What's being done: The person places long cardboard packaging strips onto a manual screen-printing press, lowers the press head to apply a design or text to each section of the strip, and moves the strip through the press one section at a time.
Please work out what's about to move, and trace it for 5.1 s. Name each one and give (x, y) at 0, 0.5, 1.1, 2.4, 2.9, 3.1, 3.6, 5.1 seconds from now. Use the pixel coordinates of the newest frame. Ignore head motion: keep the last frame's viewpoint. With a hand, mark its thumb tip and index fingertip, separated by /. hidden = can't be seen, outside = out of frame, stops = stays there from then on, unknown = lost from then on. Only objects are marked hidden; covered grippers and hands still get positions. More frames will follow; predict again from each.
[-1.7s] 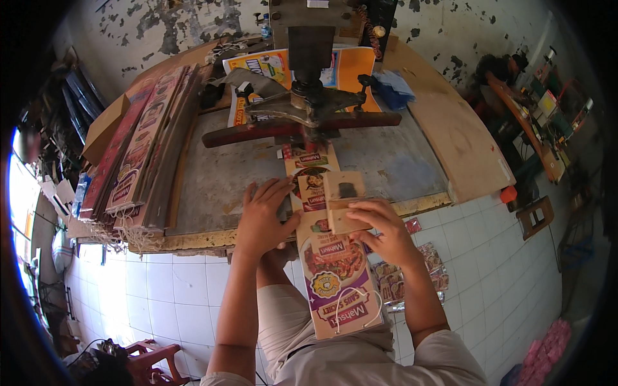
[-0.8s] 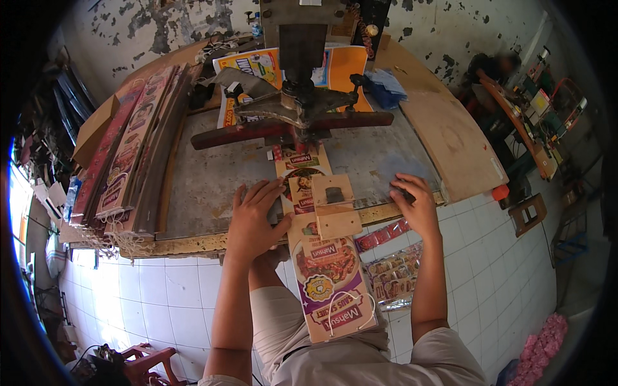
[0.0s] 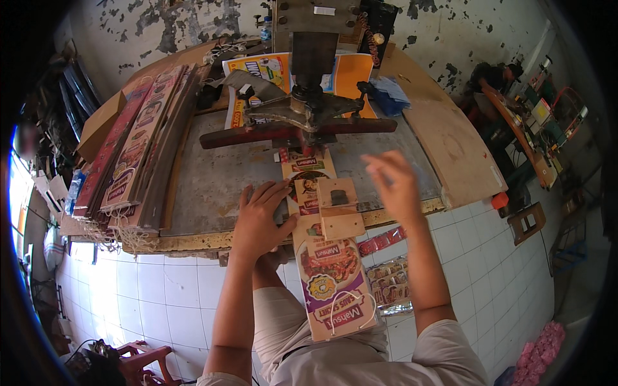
wooden jig block with dark patch: (340, 207) (340, 207) (340, 207) (341, 211) (340, 210) (340, 210) (338, 210) (309, 168)
right hand: (369, 170)/(365, 159) (350, 200)/(339, 168) (338, 214)/(338, 169) (341, 213)/(340, 180) (342, 247)/(347, 212) (337, 236)/(345, 192) (344, 251)/(341, 225) (315, 188)/(310, 172)

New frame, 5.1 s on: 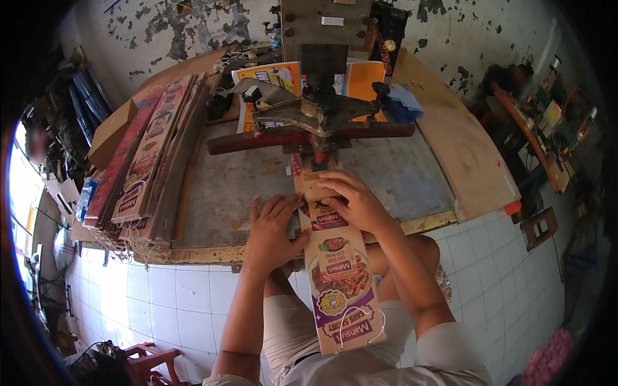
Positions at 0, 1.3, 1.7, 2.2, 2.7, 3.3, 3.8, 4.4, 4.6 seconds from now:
wooden jig block with dark patch: (320, 180) (321, 179) (321, 179) (320, 180) (326, 194) (429, 188) stops
left hand: (304, 233)/(298, 202) (304, 234)/(300, 204) (302, 234)/(298, 204) (304, 233)/(299, 198) (304, 236)/(289, 197) (292, 257)/(281, 240) (292, 259)/(280, 244) stops
right hand: (325, 202)/(320, 186) (351, 183)/(349, 174) (348, 189)/(341, 174) (333, 195)/(330, 179) (341, 224)/(338, 205) (427, 207)/(434, 196) (381, 241)/(379, 219) stops

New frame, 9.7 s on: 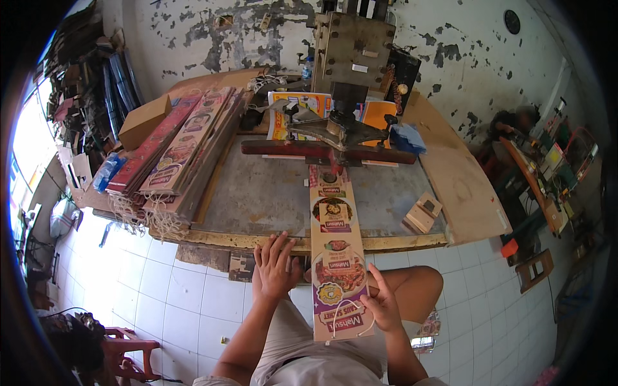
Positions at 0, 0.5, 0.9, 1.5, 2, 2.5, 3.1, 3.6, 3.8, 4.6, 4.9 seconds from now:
long printed cardboard strip with string loop: (338, 249) (335, 222) (335, 223) (334, 220) stops
left hand: (293, 261)/(291, 241) (305, 246)/(306, 230) (314, 251)/(314, 231) (313, 251)/(315, 225) (312, 243)/(314, 223) (311, 242)/(315, 223) (312, 242)/(314, 224) (312, 242)/(314, 224) (310, 242)/(315, 224) (300, 261)/(301, 244) (302, 263)/(300, 245)
right hand: (362, 296)/(371, 266) (359, 263)/(363, 239) (366, 239)/(368, 226) (356, 236)/(357, 218) (354, 232)/(357, 215) (354, 232)/(357, 215) (353, 232)/(356, 215) (354, 233)/(356, 215) (354, 232)/(357, 215) (365, 247)/(372, 222) (367, 265)/(363, 245)

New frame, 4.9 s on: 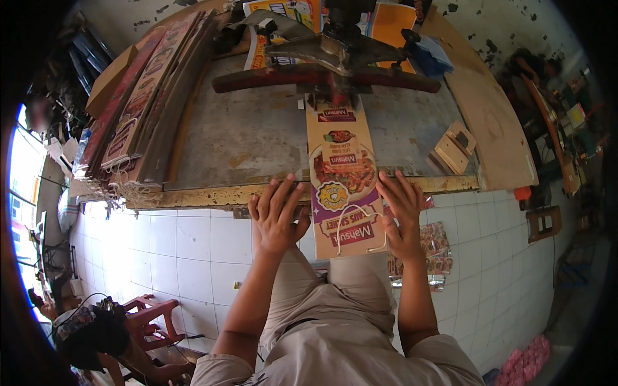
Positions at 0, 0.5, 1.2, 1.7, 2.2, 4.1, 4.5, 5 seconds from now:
left hand: (303, 206)/(299, 184) (319, 244)/(303, 191) (324, 252)/(305, 193) (324, 256)/(306, 194) (325, 253)/(306, 194) (312, 219)/(302, 191) stops
right hand: (386, 212)/(380, 183) (393, 218)/(377, 188) (396, 221)/(378, 188) (396, 221)/(378, 188) (396, 221)/(378, 187) (424, 174)/(434, 157) (434, 168)/(436, 158) (446, 157)/(445, 154)

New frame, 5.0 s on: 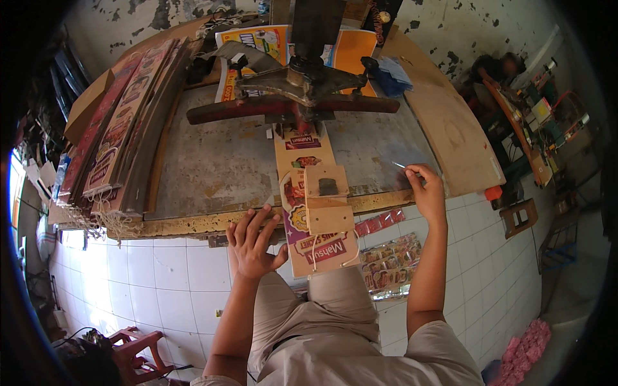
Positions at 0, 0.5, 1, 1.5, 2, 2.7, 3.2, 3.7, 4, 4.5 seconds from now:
small clear plastic sheet: (399, 158) (399, 161) (397, 161) (413, 157) (325, 179) stops
right hand: (408, 170)/(407, 168) (410, 165)/(407, 166) (408, 170)/(406, 167) (427, 157)/(426, 154) (335, 177)/(323, 153) (348, 183)/(336, 149) (337, 193)/(333, 152) (334, 198)/(330, 157) (334, 195)/(344, 144) (335, 197)/(337, 152)

